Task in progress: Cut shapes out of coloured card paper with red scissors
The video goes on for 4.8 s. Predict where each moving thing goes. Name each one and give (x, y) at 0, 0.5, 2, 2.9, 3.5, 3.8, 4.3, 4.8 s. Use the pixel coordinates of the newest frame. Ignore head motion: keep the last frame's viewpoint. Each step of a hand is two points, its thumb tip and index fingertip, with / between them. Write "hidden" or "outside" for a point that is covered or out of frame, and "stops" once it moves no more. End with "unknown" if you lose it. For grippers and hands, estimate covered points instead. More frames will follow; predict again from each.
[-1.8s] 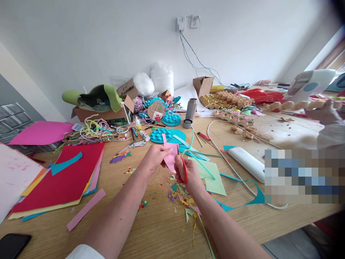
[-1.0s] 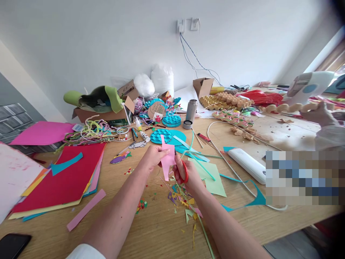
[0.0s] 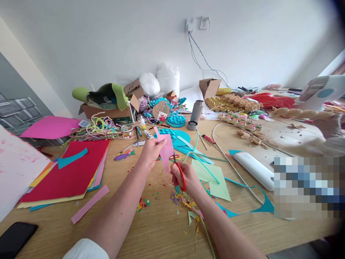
left hand: (170, 140)/(168, 145) (170, 140)/(169, 144) (172, 138)/(171, 141) (176, 142)/(173, 140) (178, 148)/(174, 143) stops

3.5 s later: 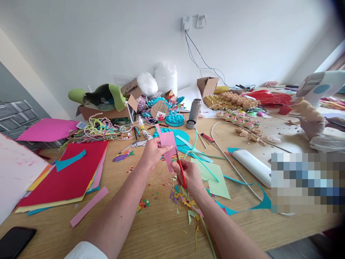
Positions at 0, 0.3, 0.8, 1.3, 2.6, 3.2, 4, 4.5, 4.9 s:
pink card piece: (168, 146) (168, 146) (168, 147) (167, 148) (170, 152) (170, 153) (170, 155) stops

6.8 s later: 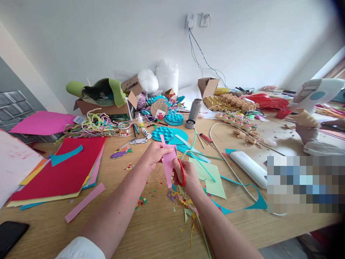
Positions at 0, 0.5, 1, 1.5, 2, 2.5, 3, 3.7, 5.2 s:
pink card piece: (168, 159) (168, 159) (168, 160) (167, 162) (159, 149) (170, 153) (164, 145) stops
red-handled scissors: (181, 167) (180, 167) (181, 167) (181, 168) (188, 161) (190, 160) (179, 166) stops
left hand: (175, 150)/(174, 151) (175, 150)/(175, 151) (175, 152)/(175, 153) (173, 154)/(173, 154) (162, 139)/(159, 140) (178, 150)/(175, 149) (170, 141)/(167, 142) (173, 144)/(170, 144) (173, 145)/(169, 144)
right hand: (168, 159)/(172, 171) (168, 159)/(172, 172) (168, 158)/(173, 171) (171, 155)/(172, 172) (182, 150)/(178, 163) (177, 156)/(178, 157) (170, 158)/(170, 170) (168, 160)/(169, 171) (166, 162)/(174, 172)

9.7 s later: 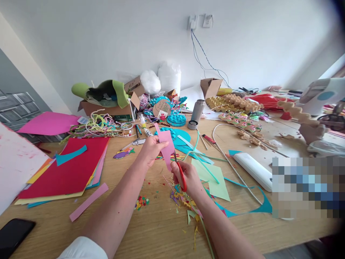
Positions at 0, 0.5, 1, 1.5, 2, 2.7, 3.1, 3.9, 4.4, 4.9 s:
left hand: (175, 142)/(171, 141) (175, 143)/(171, 142) (175, 143)/(172, 143) (176, 144)/(172, 143) (177, 144)/(172, 143) (178, 145)/(174, 145) (178, 145)/(174, 146) (179, 146)/(176, 148) stops

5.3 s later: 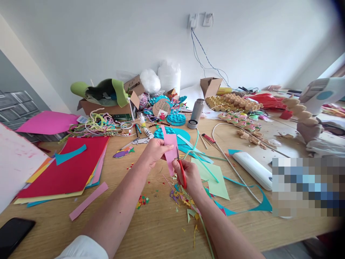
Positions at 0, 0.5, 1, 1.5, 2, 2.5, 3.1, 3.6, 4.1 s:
pink card piece: (170, 150) (171, 151) (172, 152) (173, 152) (173, 153) (173, 155) stops

